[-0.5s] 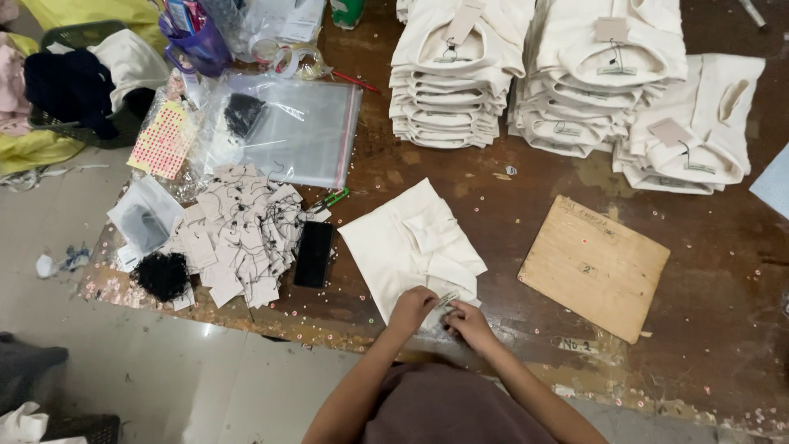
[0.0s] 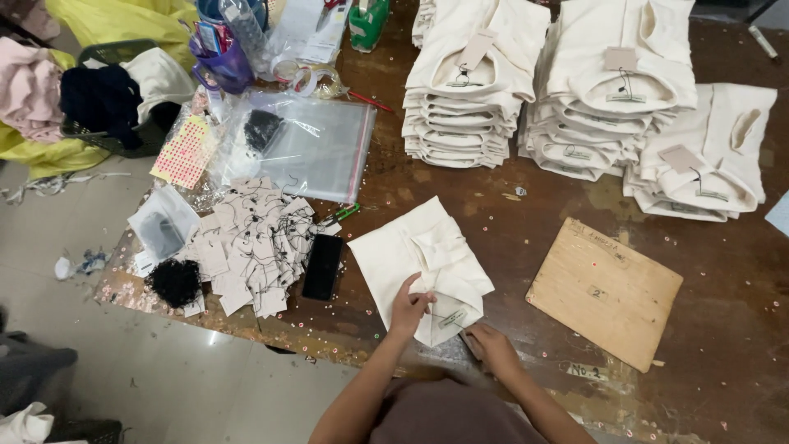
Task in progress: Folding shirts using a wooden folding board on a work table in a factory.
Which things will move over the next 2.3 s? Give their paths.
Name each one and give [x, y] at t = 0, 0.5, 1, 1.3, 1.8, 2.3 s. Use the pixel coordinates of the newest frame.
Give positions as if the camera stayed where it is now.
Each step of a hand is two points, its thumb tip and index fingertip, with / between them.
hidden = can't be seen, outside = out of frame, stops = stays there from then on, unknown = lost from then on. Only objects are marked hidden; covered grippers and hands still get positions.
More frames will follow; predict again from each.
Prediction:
folded cream shirt: [422, 269] [421, 265] [421, 265] [421, 261] [412, 266] [485, 16]
beige hang tag with black string: [473, 345] [465, 342] [460, 338] [458, 330] [430, 284] [481, 57]
left hand: [430, 293]/[424, 278] [458, 319]/[457, 291] [456, 313]/[457, 296] [431, 306]/[431, 295] [415, 300]/[395, 303] [429, 26]/[417, 17]
right hand: [466, 338]/[463, 334] [463, 318]/[457, 320] [467, 313]/[461, 321] [465, 337]/[467, 335] [441, 252]/[449, 256] outside

